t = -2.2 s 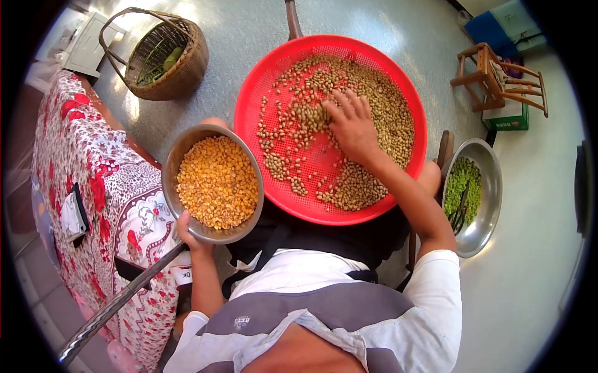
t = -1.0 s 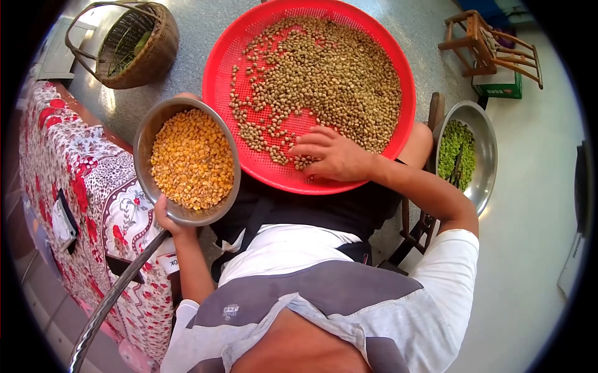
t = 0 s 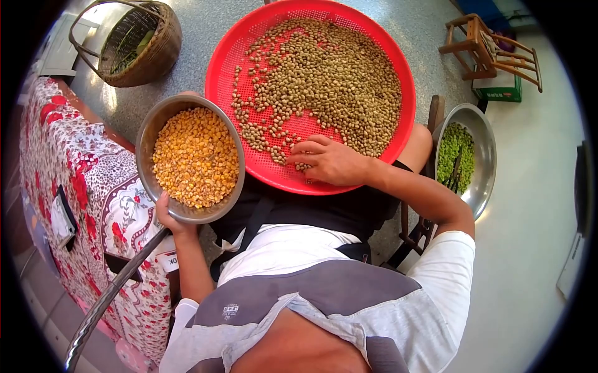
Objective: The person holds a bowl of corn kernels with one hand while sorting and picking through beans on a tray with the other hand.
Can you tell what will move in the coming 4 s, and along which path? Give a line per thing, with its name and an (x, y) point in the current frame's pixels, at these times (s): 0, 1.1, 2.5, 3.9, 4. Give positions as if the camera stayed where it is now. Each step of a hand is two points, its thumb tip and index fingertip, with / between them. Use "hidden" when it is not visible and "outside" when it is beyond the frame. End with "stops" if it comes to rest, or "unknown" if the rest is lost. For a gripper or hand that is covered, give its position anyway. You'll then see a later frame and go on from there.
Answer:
right hand: (315, 181)/(312, 175) (230, 192)/(231, 180) (269, 152)/(274, 146) (273, 124)/(276, 96) (278, 144)/(275, 116)

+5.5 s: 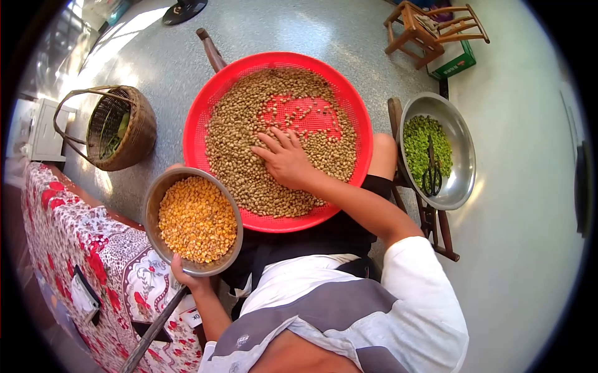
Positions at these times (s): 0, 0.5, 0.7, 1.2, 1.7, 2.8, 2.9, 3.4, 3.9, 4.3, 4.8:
right hand: (268, 161)/(256, 147) (314, 126)/(314, 123) (305, 102)/(306, 99) (299, 94)/(303, 93) (246, 162)/(252, 163) (273, 182)/(273, 155) (265, 197)/(259, 171) (344, 153)/(346, 154) (329, 154)/(330, 154) (240, 210)/(238, 204) (274, 186)/(272, 180)

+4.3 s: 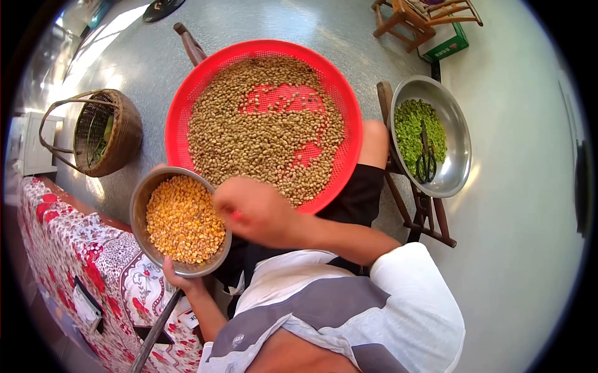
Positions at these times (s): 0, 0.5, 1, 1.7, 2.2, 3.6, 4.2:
right hand: (221, 212)/(218, 206) (257, 182)/(255, 177) (328, 141)/(330, 143) (300, 150)/(303, 150) (230, 196)/(214, 178) (276, 189)/(268, 173) (329, 143)/(332, 141)

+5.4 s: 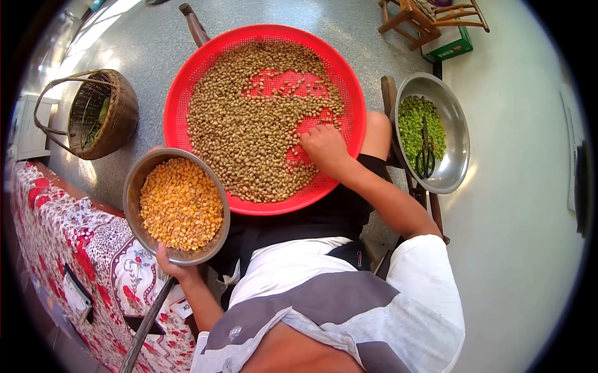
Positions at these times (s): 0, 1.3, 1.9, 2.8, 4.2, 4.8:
right hand: (311, 143)/(310, 143) (309, 114)/(301, 117) (331, 95)/(341, 81) (284, 171)/(274, 154) (229, 208)/(233, 200) (348, 95)/(346, 95)

